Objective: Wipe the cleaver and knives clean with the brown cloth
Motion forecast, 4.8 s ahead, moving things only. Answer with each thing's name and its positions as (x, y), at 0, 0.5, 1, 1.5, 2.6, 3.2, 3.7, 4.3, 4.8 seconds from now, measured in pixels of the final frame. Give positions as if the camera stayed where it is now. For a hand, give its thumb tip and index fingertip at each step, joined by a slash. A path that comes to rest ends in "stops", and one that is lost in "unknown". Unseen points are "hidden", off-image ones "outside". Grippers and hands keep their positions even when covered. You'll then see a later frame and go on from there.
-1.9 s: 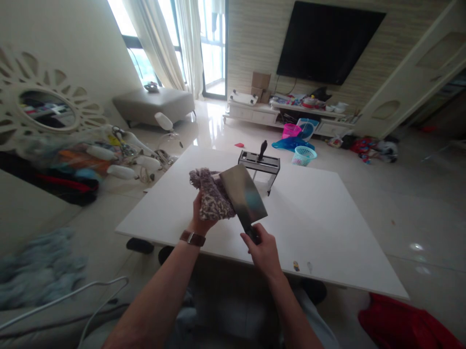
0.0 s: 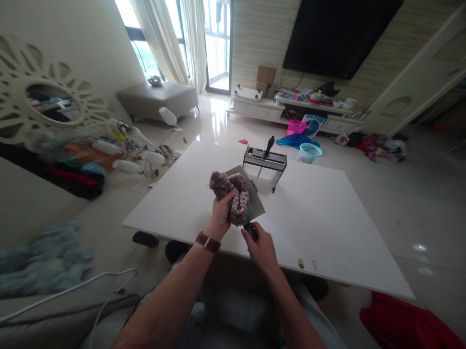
steel cleaver with black handle: (252, 203) (255, 205) (257, 204) (257, 204) (257, 205) (255, 205) (243, 207) stops
brown fluffy cloth: (232, 195) (236, 195) (238, 195) (238, 195) (239, 197) (236, 195) (220, 187) (220, 189) (224, 191)
left hand: (236, 189)/(235, 188) (240, 190)/(238, 187) (243, 190)/(241, 188) (243, 191)/(241, 188) (243, 191)/(241, 189) (239, 188)/(238, 187) (222, 181)/(223, 180) (222, 182)/(223, 181) (225, 183)/(226, 182)

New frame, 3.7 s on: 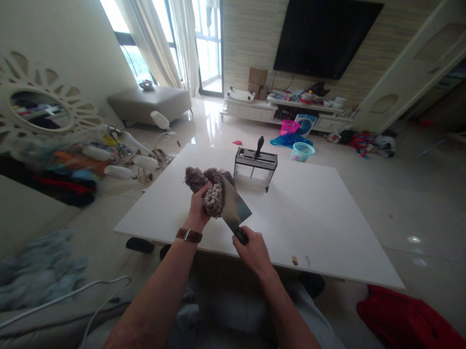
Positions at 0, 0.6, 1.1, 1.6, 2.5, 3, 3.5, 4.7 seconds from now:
steel cleaver with black handle: (234, 207) (233, 207) (236, 208) (237, 209) (238, 209) (239, 209) (249, 208) (245, 209)
brown fluffy cloth: (210, 189) (210, 191) (214, 192) (215, 192) (217, 193) (218, 193) (233, 198) (225, 197)
left hand: (211, 182)/(212, 181) (211, 184)/(213, 183) (214, 185)/(216, 184) (216, 185)/(218, 184) (218, 186)/(220, 185) (219, 186)/(221, 186) (238, 196)/(238, 193) (229, 193)/(228, 191)

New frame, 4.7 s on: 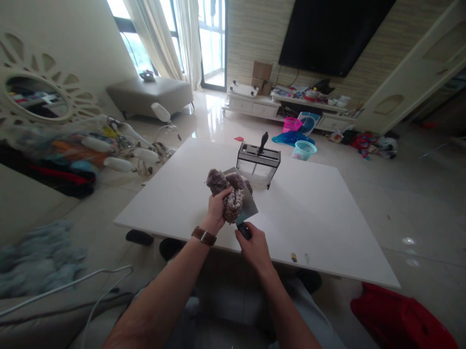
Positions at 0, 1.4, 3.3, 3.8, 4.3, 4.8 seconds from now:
steel cleaver with black handle: (248, 205) (248, 204) (229, 204) (234, 206) (247, 204) (244, 203)
brown fluffy cloth: (228, 192) (230, 193) (204, 183) (209, 185) (227, 193) (223, 189)
left hand: (233, 188)/(232, 186) (234, 190)/(234, 188) (205, 176)/(201, 175) (215, 180)/(210, 177) (238, 192)/(235, 190) (229, 184)/(224, 183)

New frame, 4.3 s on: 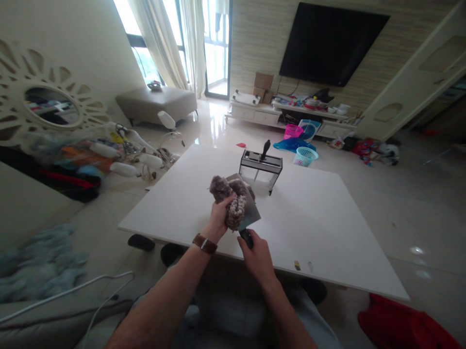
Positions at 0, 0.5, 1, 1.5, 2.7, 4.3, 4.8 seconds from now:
steel cleaver with black handle: (250, 210) (247, 209) (244, 185) (248, 205) (239, 209) (233, 216) (252, 184)
brown fluffy cloth: (231, 199) (227, 195) (246, 208) (230, 196) (215, 187) (212, 190) (247, 206)
left hand: (241, 198)/(238, 195) (232, 190)/(227, 189) (251, 204)/(245, 199) (237, 193)/(234, 191) (215, 181)/(220, 180) (215, 186)/(210, 182) (251, 204)/(246, 198)
right hand: (241, 237)/(241, 237) (241, 238)/(240, 235) (247, 237)/(244, 235) (242, 238)/(242, 240) (242, 234)/(232, 248) (248, 236)/(253, 237) (257, 228)/(261, 229)

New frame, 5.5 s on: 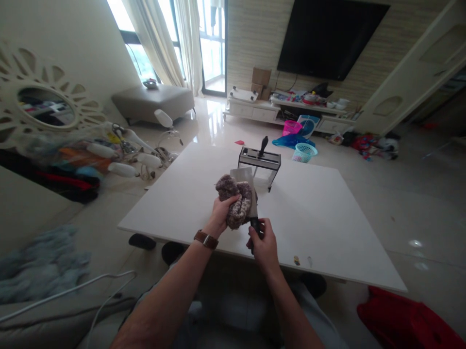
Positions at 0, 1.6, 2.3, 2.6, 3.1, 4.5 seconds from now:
steel cleaver with black handle: (250, 192) (286, 198) (267, 198) (252, 203) (212, 182) (267, 192)
brown fluffy cloth: (235, 200) (263, 220) (259, 224) (259, 224) (259, 224) (291, 211)
left hand: (243, 197)/(239, 193) (254, 205)/(262, 211) (275, 225)/(279, 233) (266, 219)/(267, 220) (223, 194)/(220, 203) (260, 217)/(253, 225)
right hand: (251, 226)/(255, 226) (289, 226)/(296, 227) (273, 229)/(275, 222) (256, 230)/(255, 217) (283, 231)/(287, 229) (312, 209)/(297, 203)

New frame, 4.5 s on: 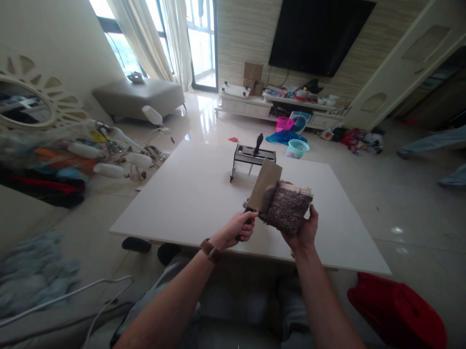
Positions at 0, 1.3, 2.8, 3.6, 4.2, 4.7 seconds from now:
steel cleaver with black handle: (264, 189) (284, 184) (281, 184) stops
brown fluffy cloth: (288, 207) (280, 213) (275, 217) stops
left hand: (258, 214)/(251, 222) (265, 222)/(256, 229) stops
right hand: (307, 204)/(293, 199) (277, 211)/(275, 209) (268, 217)/(271, 212) stops

